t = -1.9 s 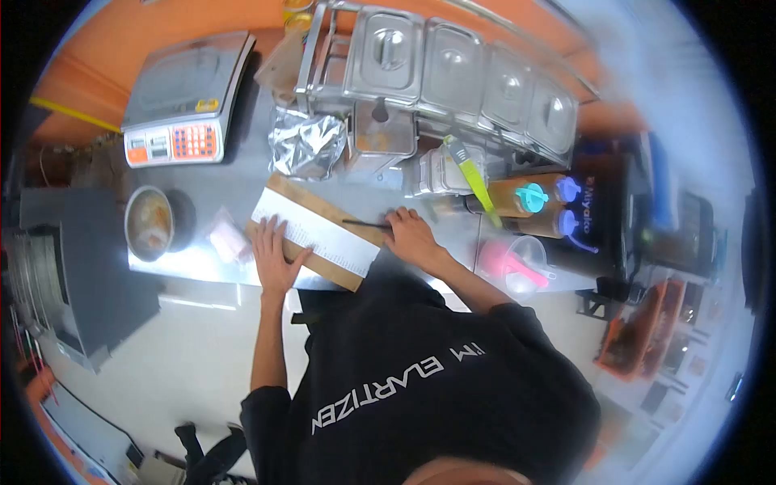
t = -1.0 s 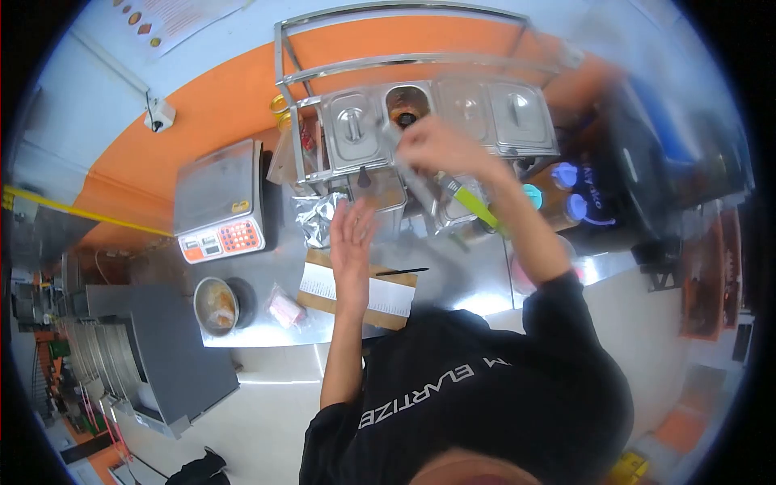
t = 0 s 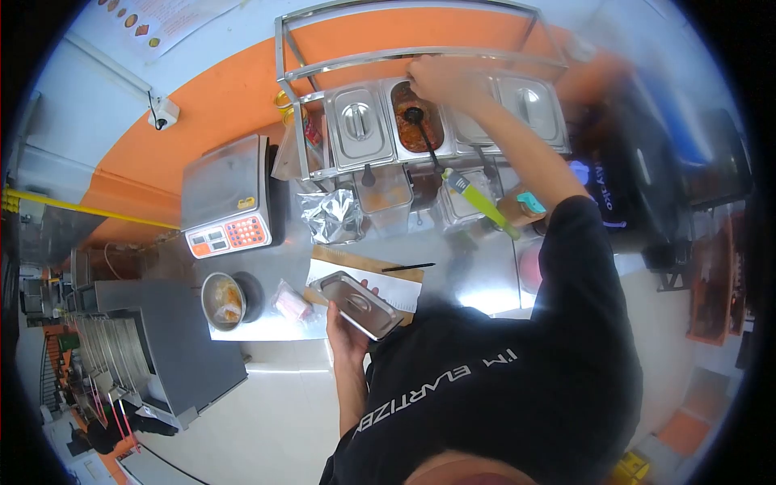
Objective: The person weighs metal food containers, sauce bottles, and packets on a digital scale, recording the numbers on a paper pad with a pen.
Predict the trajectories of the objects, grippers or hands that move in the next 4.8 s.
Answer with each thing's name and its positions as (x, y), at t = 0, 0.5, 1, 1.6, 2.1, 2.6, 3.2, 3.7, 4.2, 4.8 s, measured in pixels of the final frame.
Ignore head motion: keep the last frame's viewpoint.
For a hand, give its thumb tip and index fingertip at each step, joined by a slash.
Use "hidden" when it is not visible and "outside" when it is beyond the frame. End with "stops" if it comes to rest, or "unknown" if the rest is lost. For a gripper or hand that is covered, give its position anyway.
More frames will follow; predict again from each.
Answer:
steel container lid: (360, 304) (379, 293) (382, 290) (346, 306) (282, 365) (235, 357) (231, 339) (225, 336) (228, 335) (233, 335)
steel container of red sauce: (418, 119) (417, 119) (420, 115) (363, 116) (212, 178) (193, 187) (199, 185) stops
small black ladle: (427, 141) (427, 141) (418, 129) (349, 173) (200, 210) (190, 206) (167, 173) (177, 171) stops
left hand: (329, 300)/(349, 280) (358, 283)/(375, 266) (361, 278)/(379, 263) (305, 308)/(327, 287) (238, 373)/(255, 350) (198, 363)/(211, 342) (186, 348)/(208, 326) (180, 344)/(202, 319) (183, 343)/(204, 316) (188, 344)/(208, 320)
right hand: (416, 81)/(417, 76) (414, 84)/(415, 72) (422, 81)/(416, 63) (348, 67)/(345, 60) (204, 155)/(213, 146) (180, 173)/(182, 155) (146, 182)/(150, 174) (153, 167)/(159, 158) stops

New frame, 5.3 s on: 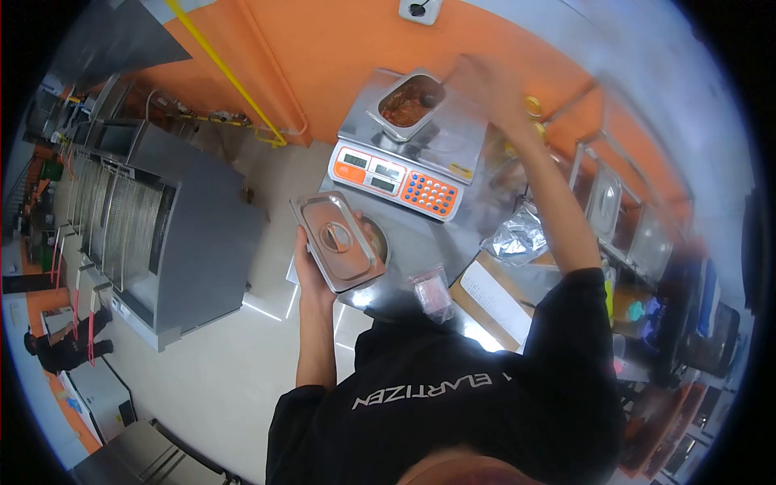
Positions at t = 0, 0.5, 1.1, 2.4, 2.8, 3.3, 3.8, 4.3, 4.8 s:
steel container lid: (337, 240) (335, 239) (331, 197) (403, 88) (402, 100) (392, 102) (406, 99) (390, 91) (390, 75)
small black ladle: (444, 84) (448, 77) (439, 82) (450, 95) (455, 96) (457, 92) (465, 86) (451, 90) (449, 78)
left hand: (295, 225)/(340, 206) (298, 223)/(339, 209) (291, 177)/(330, 167) (415, 81)/(406, 66) (403, 82)/(402, 65) (402, 74)/(402, 69) (417, 71)/(420, 68) (397, 59)/(398, 62) (393, 40)/(392, 49)
right hand: (462, 64)/(462, 56) (479, 63)/(478, 58) (470, 67)/(469, 63) (471, 87)/(463, 89) (479, 87)/(472, 90) (482, 81)/(474, 87) (487, 78)/(480, 85) (485, 76)/(476, 81) (487, 64)/(478, 70)

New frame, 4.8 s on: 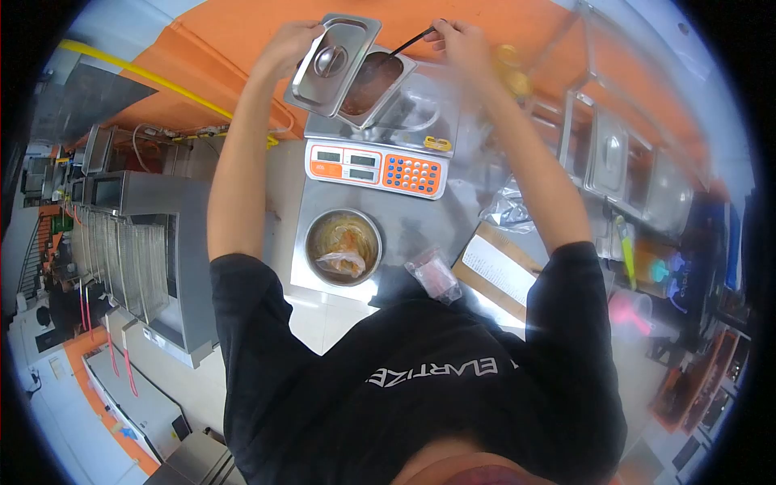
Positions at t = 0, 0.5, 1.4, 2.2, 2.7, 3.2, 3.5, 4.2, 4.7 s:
steel container lid: (332, 64) (343, 69) (346, 71) (350, 72) (352, 79) (366, 85) (373, 83) (374, 84) (435, 121)
steel container of red sauce: (372, 89) (372, 89) (372, 89) (372, 89) (372, 89) (372, 106) (380, 102) (380, 102) (443, 136)
small black ladle: (404, 47) (412, 47) (417, 47) (419, 46) (420, 46) (420, 47) (424, 48) (414, 56) (495, 122)
left hand: (323, 27)/(328, 35) (336, 31)/(338, 39) (342, 32)/(344, 41) (347, 36)/(346, 38) (346, 43)/(350, 52) (392, 91)/(353, 43) (401, 106)/(355, 49) (390, 108)/(367, 40) (441, 169)/(446, 59)
right hand: (437, 22)/(431, 31) (443, 24)/(437, 35) (443, 27)/(438, 37) (445, 26)/(440, 36) (447, 27)/(441, 37) (441, 30)/(435, 38) (431, 34)/(426, 45) (420, 41)/(422, 50) (505, 139)/(482, 126)

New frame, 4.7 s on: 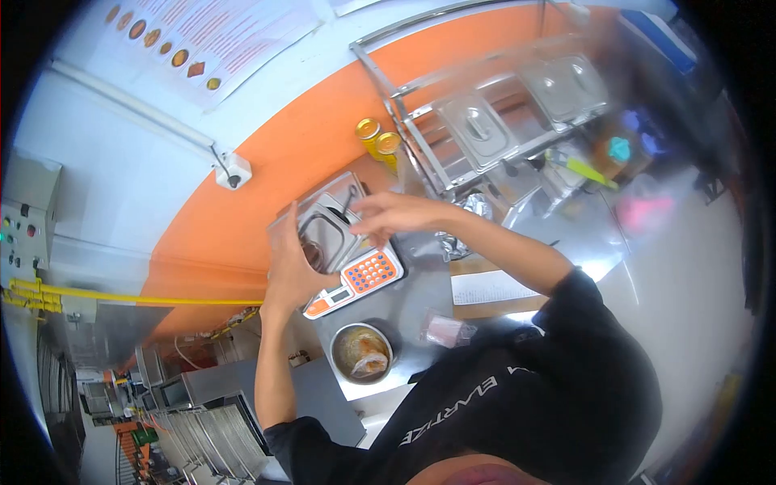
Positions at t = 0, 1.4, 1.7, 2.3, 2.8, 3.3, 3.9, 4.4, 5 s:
black pen: hidden (538, 252) (538, 252) (538, 252) (538, 252) (538, 252) (538, 252) (538, 252) (554, 244)
steel container lid: (320, 245) (535, 109) (517, 96) (517, 106) (512, 105) (512, 105) (512, 105) (512, 105) hidden
steel container of red sauce: (332, 250) (544, 122) (523, 109) (521, 115) (519, 117) (519, 117) (519, 117) (519, 117) hidden
small black ladle: (344, 217) (572, 140) (550, 135) (547, 143) (543, 143) (545, 144) (542, 141) hidden hidden
left hand: (340, 273)/(291, 207) (518, 108)/(568, 97) (507, 100)/(552, 94) (516, 110)/(552, 104) (515, 112)/(555, 113) (508, 142)/(480, 109) (473, 127)/(456, 105) (467, 129)/(444, 112) (507, 316)/(503, 310)
right hand: (351, 226)/(351, 220) (563, 134)/(552, 143) (540, 129)/(533, 141) (539, 140)/(532, 147) (540, 149)/(531, 149) (536, 138)/(531, 154) (553, 169)/(552, 175) (585, 191)/(577, 188) (559, 248)/(552, 244)

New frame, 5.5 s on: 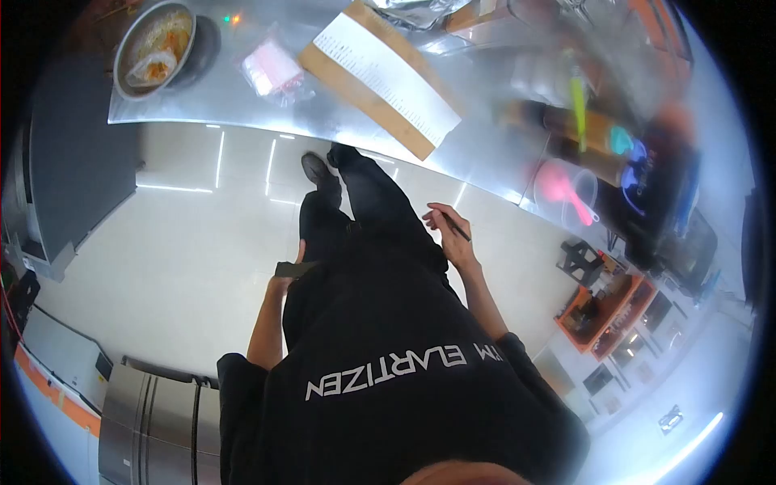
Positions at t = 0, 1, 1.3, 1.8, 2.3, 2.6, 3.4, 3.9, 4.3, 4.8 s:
black pen: (455, 226) (490, 152) (476, 114) (457, 105) (456, 107) (457, 108) (435, 89) (436, 90) (440, 75) (445, 119)
left hand: (303, 252)/(299, 243) (315, 224)/(303, 188) (374, 90)/(374, 65) (361, 86)/(353, 65) (363, 82)/(353, 65) (362, 82)/(353, 65) (365, 87)/(351, 64) (361, 87)/(344, 54) (361, 85)/(332, 51) (366, 86)/(333, 51)
right hand: (434, 214)/(430, 210) (477, 135)/(461, 125) (454, 104)/(441, 96) (435, 97)/(427, 88) (435, 98)/(428, 90) (434, 98)/(428, 91) (403, 85)/(402, 76) (404, 85)/(402, 75) (402, 76)/(400, 66) (411, 117)/(410, 109)

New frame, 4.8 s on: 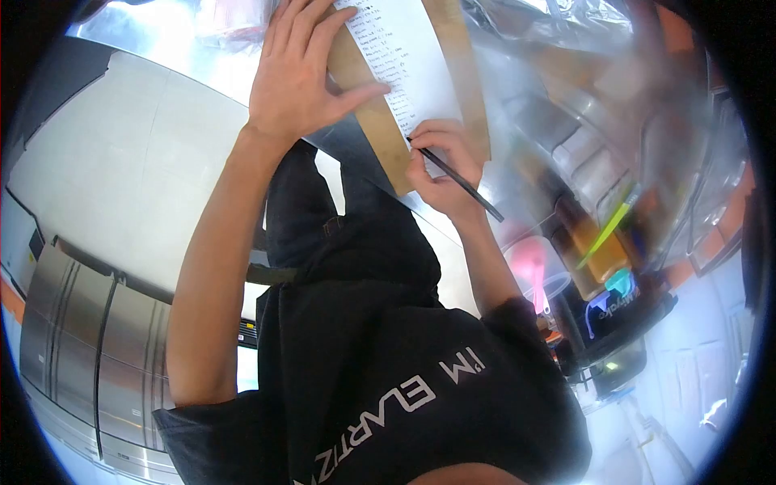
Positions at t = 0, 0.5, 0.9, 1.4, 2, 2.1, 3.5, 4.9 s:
black pen: (456, 177) (464, 151) (463, 150) (459, 151) (471, 151) (478, 152) (507, 162) (507, 162)
steel container lid: hidden hidden hidden hidden hidden hidden (711, 273) (695, 250)
left hand: (376, 81)/(352, 9) (378, 84)/(354, 9) (378, 84)/(355, 8) (378, 82)/(353, 8) (378, 84)/(356, 10) (378, 83)/(355, 9) (373, 85)/(376, 35) (508, 140)/(551, 114)
right hand: (414, 150)/(419, 143) (420, 123)/(428, 117) (417, 120)/(428, 118) (416, 118)/(427, 116) (423, 120)/(433, 117) (429, 118)/(444, 113) (603, 267)/(608, 248) (704, 272)/(691, 256)

